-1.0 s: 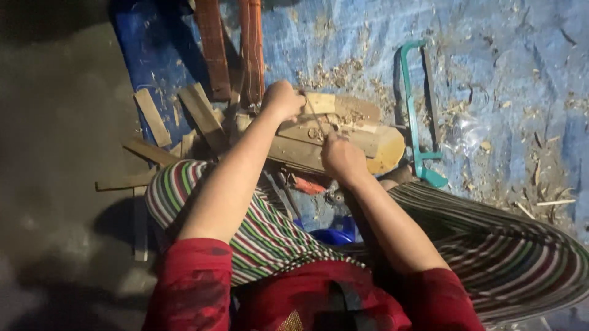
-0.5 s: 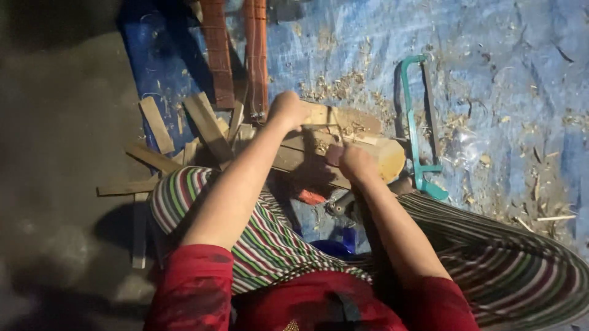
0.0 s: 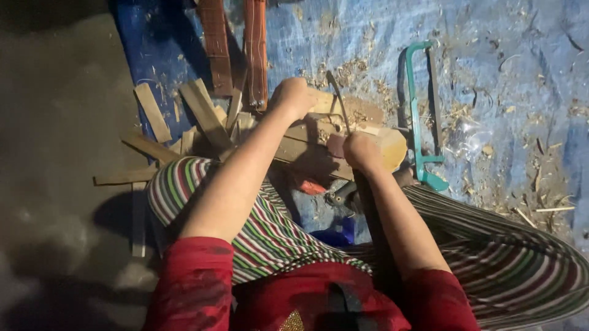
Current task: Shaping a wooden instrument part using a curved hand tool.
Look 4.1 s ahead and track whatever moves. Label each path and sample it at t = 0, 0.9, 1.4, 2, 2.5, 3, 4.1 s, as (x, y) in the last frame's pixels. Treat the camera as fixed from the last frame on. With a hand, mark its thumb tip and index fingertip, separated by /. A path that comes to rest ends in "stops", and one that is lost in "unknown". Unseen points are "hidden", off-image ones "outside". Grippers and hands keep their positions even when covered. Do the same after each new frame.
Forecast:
curved billhook with long handle: (350, 131) (347, 132) (357, 138) (351, 142) (386, 140) (382, 146) (410, 140)
small pale wooden piece: (319, 101) (319, 99) (320, 104) (363, 112) (355, 99) (358, 96) (386, 139)
left hand: (315, 105)/(309, 103) (308, 105)/(302, 101) (304, 131)/(297, 125) (329, 111)/(323, 103) (361, 109)/(357, 110) (344, 95)/(346, 83) (383, 144)/(385, 142)
right hand: (351, 144)/(354, 145) (343, 146)/(347, 147) (348, 151)/(345, 152) (346, 154)/(346, 161) (377, 148)/(371, 149) (374, 156)/(369, 155) (389, 157)/(386, 118)

